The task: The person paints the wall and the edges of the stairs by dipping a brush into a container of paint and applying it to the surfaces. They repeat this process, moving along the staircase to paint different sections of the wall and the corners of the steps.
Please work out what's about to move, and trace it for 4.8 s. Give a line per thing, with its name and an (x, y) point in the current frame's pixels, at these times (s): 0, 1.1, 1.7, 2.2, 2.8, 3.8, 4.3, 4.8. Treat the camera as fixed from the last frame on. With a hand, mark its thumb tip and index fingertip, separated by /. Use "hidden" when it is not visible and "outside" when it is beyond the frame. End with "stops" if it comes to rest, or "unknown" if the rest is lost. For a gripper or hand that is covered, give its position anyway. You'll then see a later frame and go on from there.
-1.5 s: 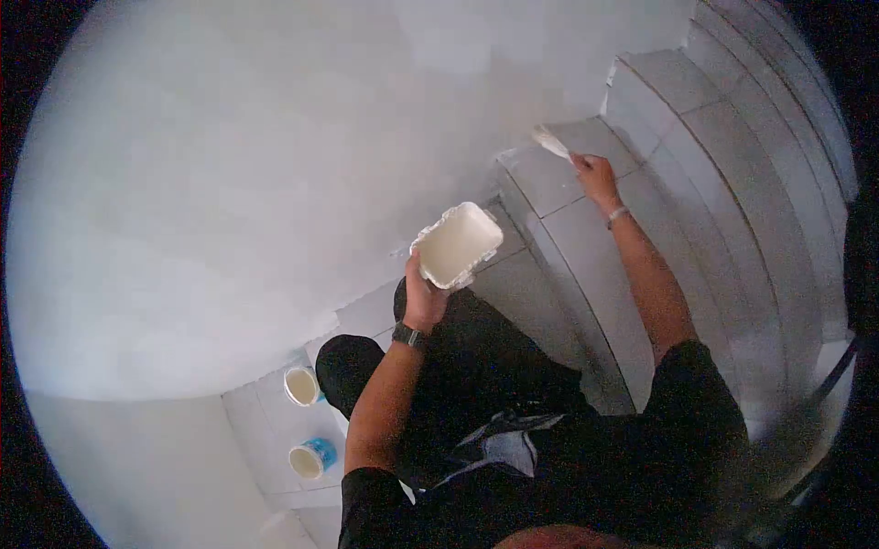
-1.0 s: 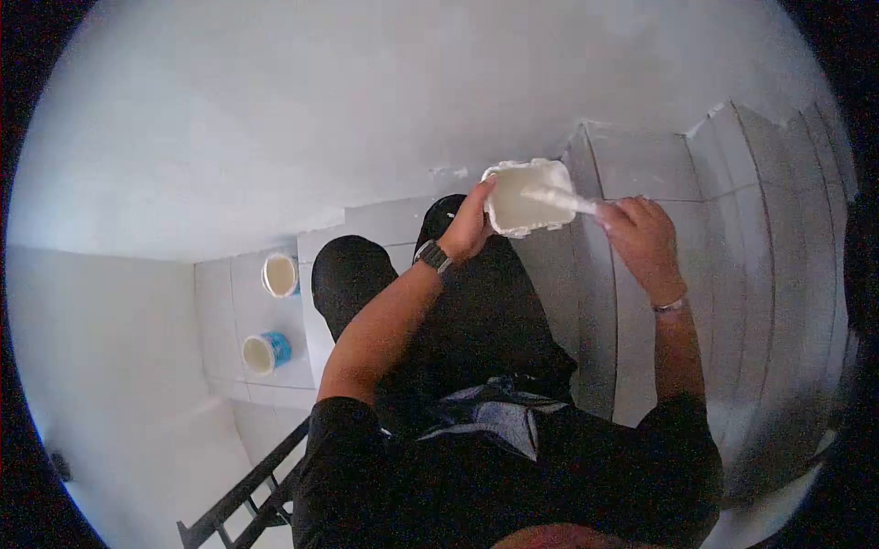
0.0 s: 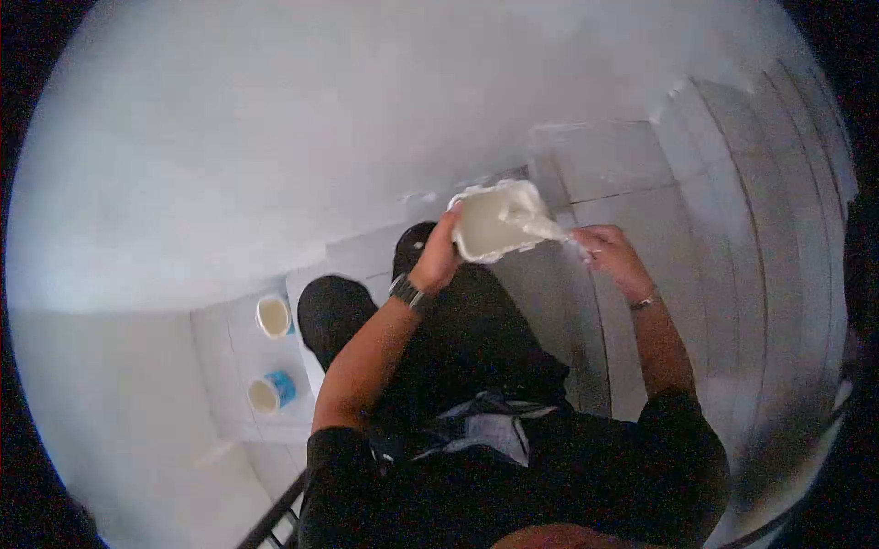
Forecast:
white rectangular paint container: (497, 221) (511, 222) (513, 221) (509, 222) (506, 221) (508, 222) (524, 223) (522, 219)
small white paintbrush: (547, 229) (685, 150) (661, 139) (662, 127) (644, 150) (659, 130) (670, 143) (674, 149)
left hand: (455, 205)/(485, 204) (494, 225)/(497, 208) (484, 216)/(504, 206) (471, 211)/(500, 207) (463, 210)/(495, 207) (473, 214)/(500, 210) (527, 238)/(510, 209) (495, 217)/(503, 201)
right hand: (575, 234)/(569, 242) (697, 164)/(686, 177) (672, 149)/(666, 160) (670, 134)/(664, 153) (652, 156)/(647, 171) (667, 132)/(664, 142) (677, 147)/(671, 164) (685, 157)/(683, 174)

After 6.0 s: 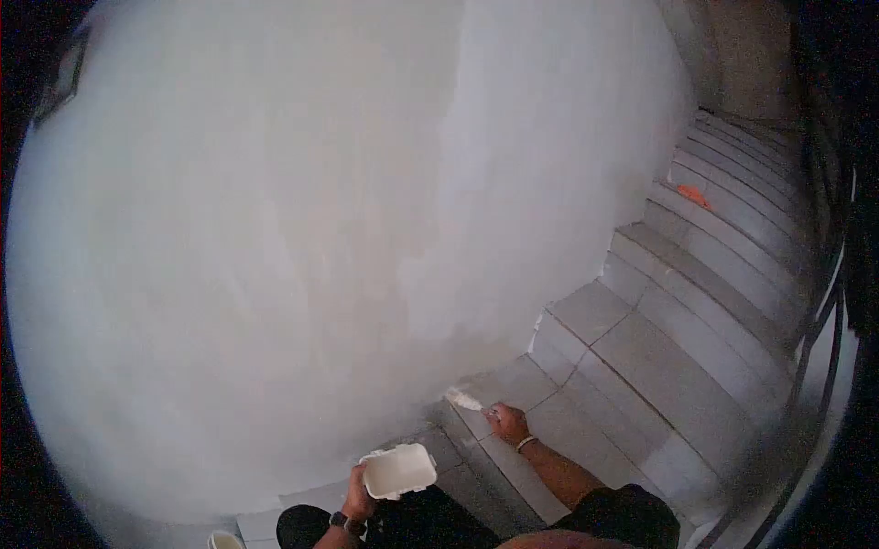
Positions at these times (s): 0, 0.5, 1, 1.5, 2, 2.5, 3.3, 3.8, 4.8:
white rectangular paint container: (398, 471) (376, 469) (372, 462) (391, 468) (389, 467) (386, 461) (380, 455) stops
small white paintbrush: (474, 405) (481, 396) (479, 397) (483, 403) (478, 404) (470, 406) (392, 452) (419, 453) (500, 337)
left hand: (364, 460)/(389, 456) (333, 468)/(359, 457) (333, 456)/(359, 449) (353, 462)/(378, 454) (350, 461)/(379, 455) (348, 456)/(370, 451) (346, 444)/(369, 444) stops
right hand: (484, 414)/(493, 411) (493, 407)/(502, 406) (490, 406)/(498, 404) (495, 410)/(502, 408) (491, 412)/(497, 408) (488, 420)/(488, 416) (418, 455)/(400, 446) (438, 449)/(441, 456) (509, 339)/(504, 350)

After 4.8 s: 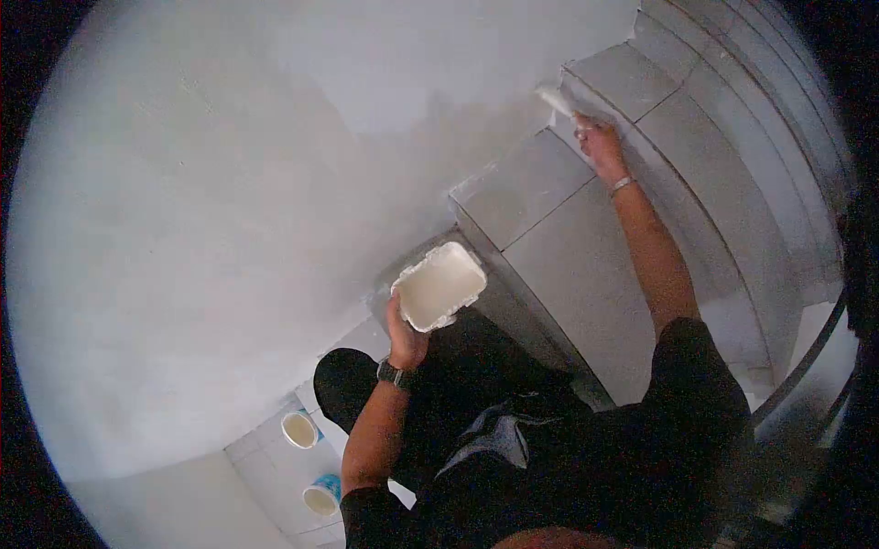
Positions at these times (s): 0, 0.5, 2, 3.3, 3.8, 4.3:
small white paintbrush: (567, 110) (564, 124) (579, 98) (565, 120) (499, 251) (461, 280)
right hand: (579, 113)/(574, 127) (569, 127)/(572, 142) (589, 111)/(585, 117) (570, 124)/(573, 136) (523, 252)/(520, 239) (490, 282)/(477, 274)

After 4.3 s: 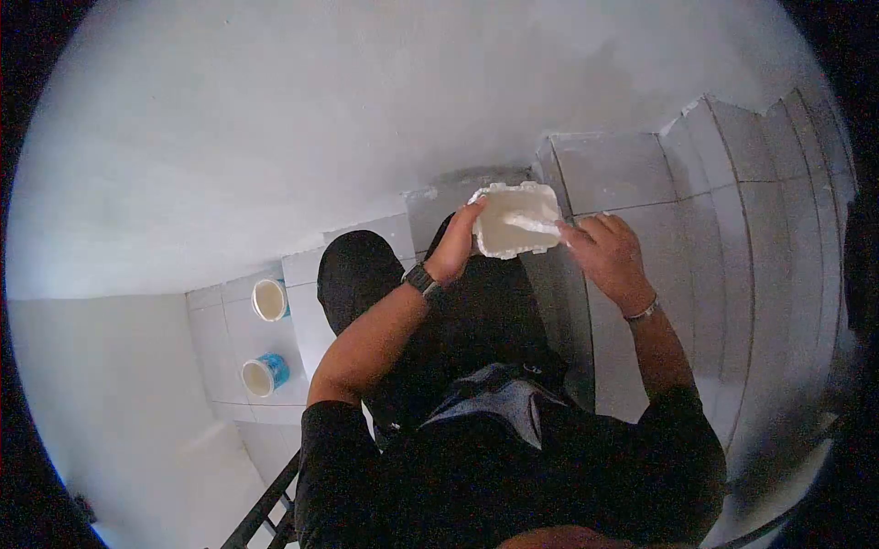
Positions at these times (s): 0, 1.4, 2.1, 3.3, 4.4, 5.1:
small white paintbrush: (548, 228) (675, 155) (698, 139) (669, 169) (690, 150) (695, 147)
right hand: (575, 245)/(568, 230) (677, 161)/(676, 165) (702, 152)/(695, 156) (670, 178)/(671, 182) (686, 160)/(683, 164) (708, 167)/(693, 168)

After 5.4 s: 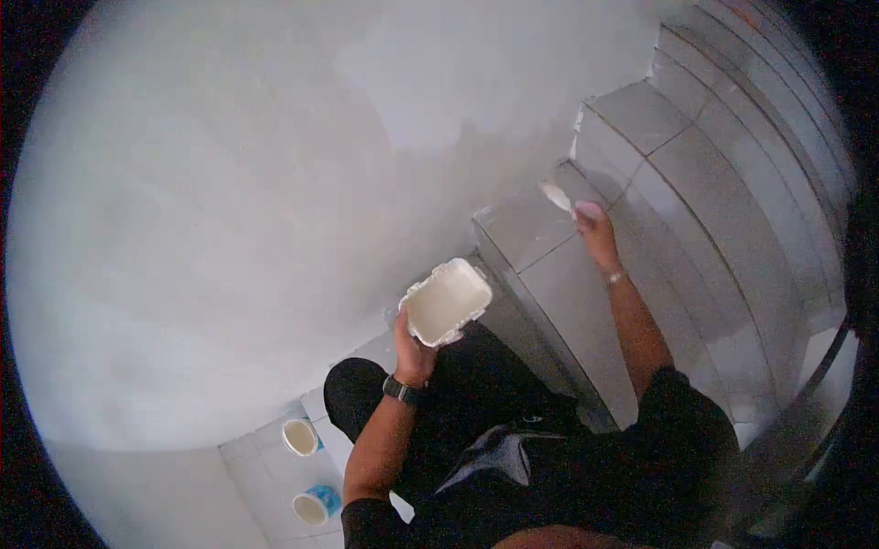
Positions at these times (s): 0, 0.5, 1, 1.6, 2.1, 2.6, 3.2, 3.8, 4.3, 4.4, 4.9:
white rectangular paint container: (446, 301) (442, 303) (440, 306) (441, 305) (442, 301) (437, 304) (430, 276) (418, 299) (410, 305) (410, 305) (427, 297)
small white paintbrush: (566, 205) (496, 275) (464, 309) (465, 305) (491, 288) (478, 293) outside (533, 60) (548, 183) (544, 155) (554, 54)
left hand: (401, 305)/(432, 289) (400, 307)/(427, 290) (401, 307)/(420, 297) (400, 308)/(410, 293) (407, 310)/(426, 296) (404, 310)/(422, 298) (377, 283)/(416, 262) (366, 310)/(405, 285) (356, 320)/(395, 294) (356, 321)/(395, 294) (372, 314)/(405, 284)
right hand: (578, 211)/(576, 209) (519, 305)/(510, 285) (489, 324)/(476, 307) (483, 324)/(474, 311) (520, 278)/(515, 282) (508, 308)/(502, 289) (505, 18)/outside (561, 79)/(561, 73) (558, 183)/(562, 179) (559, 170)/(561, 167) (591, 88)/(591, 84)

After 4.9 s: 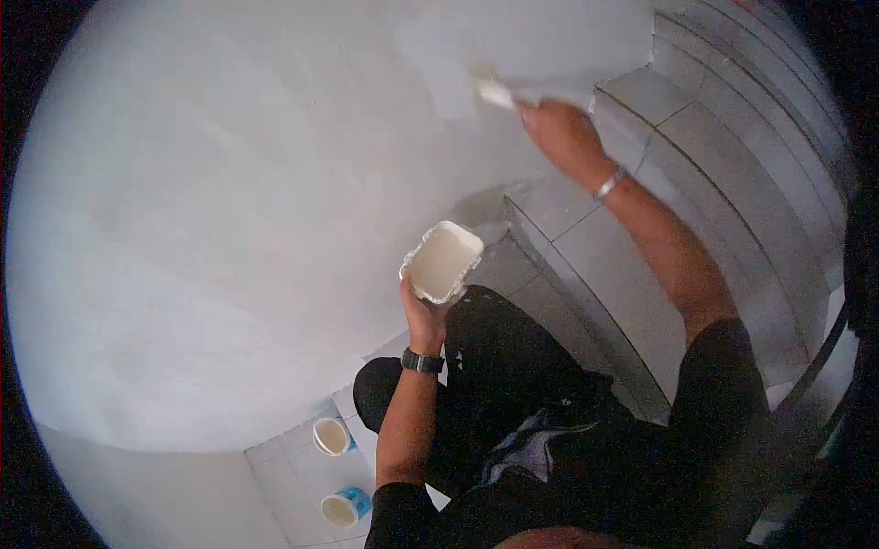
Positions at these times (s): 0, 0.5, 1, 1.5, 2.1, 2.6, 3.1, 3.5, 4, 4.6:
small white paintbrush: (505, 99) (518, 134) (527, 161) (524, 122) (515, 54) (530, 139) (505, 26) (525, 112) (516, 114) (467, 246)
left hand: (406, 272)/(427, 255) (408, 271)/(431, 254) (410, 270)/(432, 255) (409, 270)/(431, 255) (410, 271)/(431, 254) (461, 278)/(435, 254) (410, 272)/(432, 255) (435, 271)/(432, 255) (408, 270)/(433, 255) (420, 257)/(440, 255)
right hand: (529, 116)/(531, 113) outside/(522, 3) (537, 165)/(540, 164) outside/(525, 5) (537, 61)/(547, 64) (544, 140)/(543, 134) (535, 48)/(535, 39) (537, 117)/(542, 115) (543, 134)/(539, 123) (492, 243)/(479, 233)

